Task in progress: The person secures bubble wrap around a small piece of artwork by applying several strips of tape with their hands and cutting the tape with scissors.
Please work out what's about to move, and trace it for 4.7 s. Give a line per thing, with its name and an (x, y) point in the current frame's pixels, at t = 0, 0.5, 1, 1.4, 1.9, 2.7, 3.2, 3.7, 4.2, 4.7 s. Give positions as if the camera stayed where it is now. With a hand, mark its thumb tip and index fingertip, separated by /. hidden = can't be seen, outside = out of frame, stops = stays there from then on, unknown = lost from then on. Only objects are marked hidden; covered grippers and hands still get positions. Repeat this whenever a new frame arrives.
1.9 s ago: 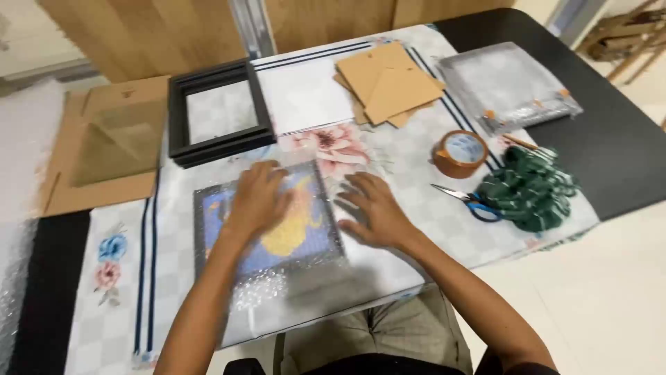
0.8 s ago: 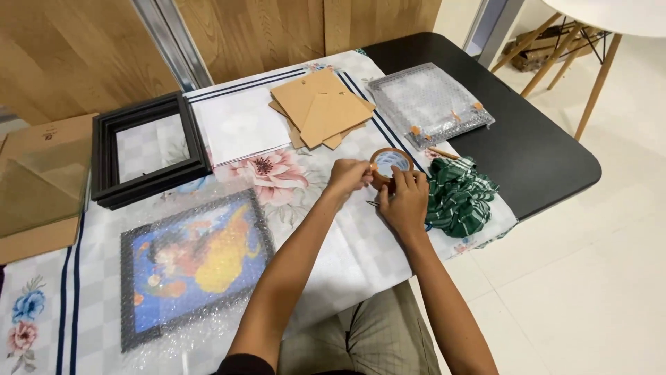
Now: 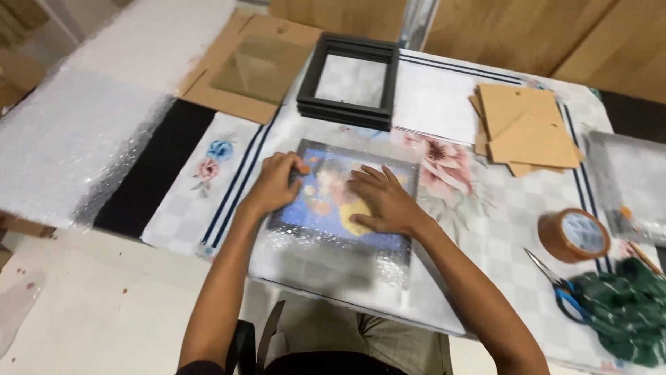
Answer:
small strip of brown tape: (303, 170) (308, 168) (309, 171) (315, 177) stops
left hand: (299, 185)/(300, 170) (301, 182)/(304, 171) (305, 173)/(305, 172) (309, 175)/(308, 178) (311, 174)/(309, 176) (316, 179)/(308, 173) (315, 177)/(309, 163) (305, 165)/(309, 146) (327, 189)/(321, 159) (476, 242)/(486, 207)
right hand: (349, 220)/(348, 187) (345, 200)/(339, 183) (336, 184)/(335, 179) (325, 185)/(336, 178) (324, 184)/(336, 178) (326, 186)/(337, 178) (326, 185)/(338, 177) (374, 185)/(376, 168) (380, 210)/(393, 174) (541, 243)/(567, 228)

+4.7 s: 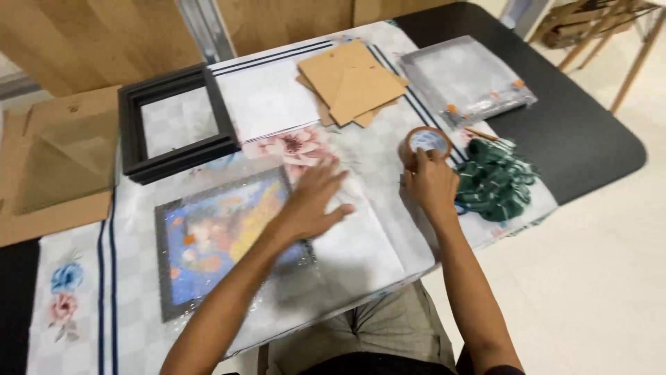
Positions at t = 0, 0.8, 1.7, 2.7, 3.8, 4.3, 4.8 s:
roll of brown packing tape: (425, 149) (284, 153) (272, 160) (273, 168) (328, 187) (366, 198) (367, 199)
left hand: (353, 211)/(346, 175) (291, 173)/(289, 162) (282, 182)/(274, 179) (282, 185)/(273, 184) (325, 180)/(319, 155) (368, 179)/(366, 182) (365, 178)/(364, 180)
right hand: (407, 173)/(417, 151) (296, 163)/(292, 133) (296, 164)/(292, 162) (286, 169)/(290, 172) (335, 172)/(334, 175) (379, 181)/(378, 180) (407, 177)/(416, 160)

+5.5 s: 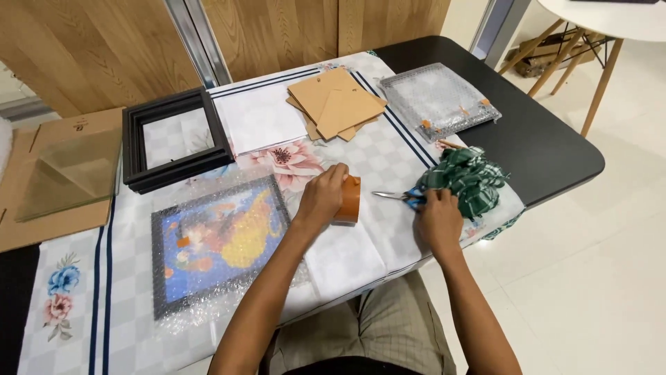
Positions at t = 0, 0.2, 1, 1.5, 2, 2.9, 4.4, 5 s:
blue-handled scissors: (409, 197) (400, 203) (400, 203) (398, 203) (411, 188) (384, 182) (376, 180) (366, 179)
left hand: (343, 176)/(343, 179) (344, 175)/(343, 179) (347, 177)/(345, 180) (340, 178)/(342, 176) (346, 196)/(345, 177) (347, 201)/(346, 180) stops
right hand: (422, 210)/(425, 199) (368, 194)/(368, 178) (363, 178)/(361, 180) (410, 215)/(409, 206) (418, 206)/(411, 187) (396, 193)/(387, 189) (393, 194)/(386, 184) (383, 193)/(377, 188)

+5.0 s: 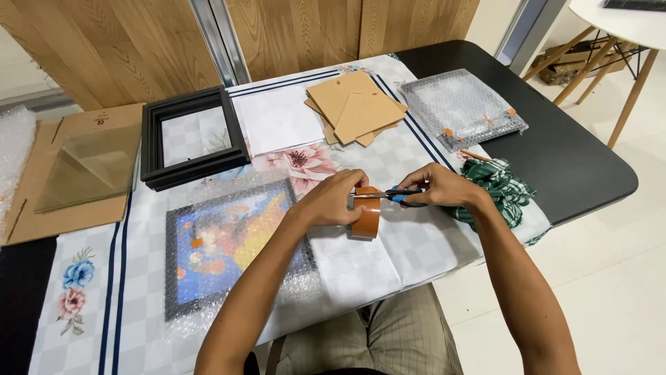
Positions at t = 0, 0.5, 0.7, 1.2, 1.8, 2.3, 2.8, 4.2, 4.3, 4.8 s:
roll of brown packing tape: (364, 213) (364, 212) (363, 212) (363, 209) (385, 205) (384, 207) (390, 208) stops
blue-handled scissors: (389, 195) (388, 194) (390, 192) (394, 218) (402, 201) (383, 190) (409, 234) (383, 241) (384, 243) (365, 239)
small strip of brown tape: hidden hidden hidden (350, 170) (353, 200) (366, 209) (363, 210) (361, 213) (359, 212) (333, 202)
left hand: (362, 213)/(363, 190) (362, 213)/(363, 189) (363, 211)/(362, 183) (362, 203)/(348, 169) (350, 203)/(349, 203) (360, 211)/(363, 214) (360, 210)/(361, 211) (356, 216)/(362, 218) (355, 217)/(359, 218) (329, 205)/(332, 205)
right hand: (402, 205)/(396, 199) (401, 200)/(394, 191) (402, 203)/(395, 189) (360, 232)/(375, 219) (391, 210)/(395, 202) (378, 209)/(389, 192) (394, 240)/(401, 245) (371, 242)/(376, 261) (374, 248)/(383, 264) (371, 253)/(380, 244)

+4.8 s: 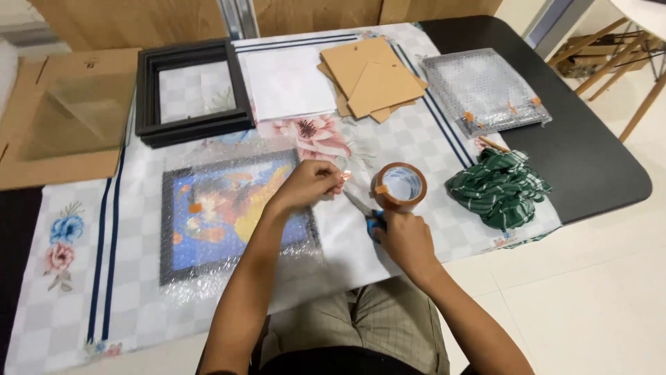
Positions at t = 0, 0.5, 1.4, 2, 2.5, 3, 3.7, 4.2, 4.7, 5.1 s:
bubble-wrapped framed colorful picture: (236, 216) (236, 216) (260, 210) (275, 206) (276, 203) (276, 203) (276, 203) (281, 204) (274, 201) (274, 201)
small strip of brown tape: (344, 176) (308, 191) (303, 193) (225, 173) (218, 173) (220, 178) (216, 180) (214, 183) (221, 178) (221, 178)
left hand: (340, 179)/(343, 180) (300, 195)/(306, 193) (209, 213)/(198, 206) (199, 181)/(212, 177) (205, 176)/(209, 180) (211, 179)/(214, 185) (197, 172)/(186, 171) (210, 181)/(187, 160) (330, 187)/(332, 181) (381, 184)/(376, 189)
right hand: (378, 233)/(387, 225) (315, 193)/(315, 189) (298, 194)/(306, 150) (227, 168)/(227, 172) (220, 171)/(215, 173) (233, 179)/(224, 181) (228, 189)/(218, 186) (231, 187)/(229, 195) (411, 177)/(401, 170) (397, 202)/(399, 187)

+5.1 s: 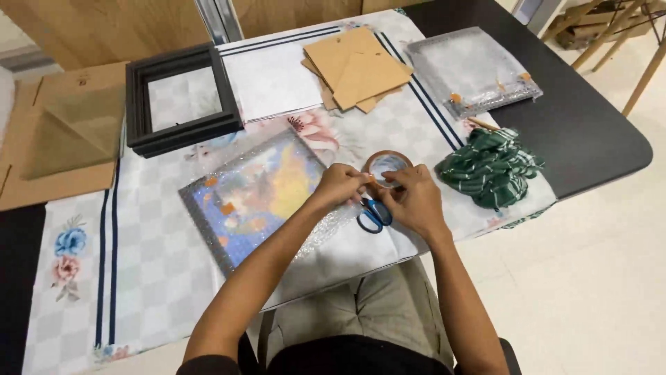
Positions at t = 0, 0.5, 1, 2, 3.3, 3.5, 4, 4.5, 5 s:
roll of brown packing tape: (388, 173) (388, 168) (388, 168) (388, 168) (389, 169) (386, 166) (344, 156) (257, 141) (270, 152)
small strip of brown tape: (369, 177) (249, 196) (240, 248) (248, 249) stops
left hand: (369, 176)/(365, 181) (246, 196)/(251, 195) (236, 252)/(236, 254) (243, 255)/(243, 257) (293, 204)/(290, 196) (364, 201)/(351, 159) (347, 189)/(328, 126) (265, 168)/(248, 132) (275, 175)/(266, 153)
right hand: (384, 192)/(385, 177) (324, 203)/(323, 194) (256, 240)/(243, 240) (248, 250)/(225, 225) (384, 196)/(382, 178) (388, 190)/(394, 172) (355, 185)/(370, 141) (274, 162)/(267, 126) (284, 164)/(284, 150)

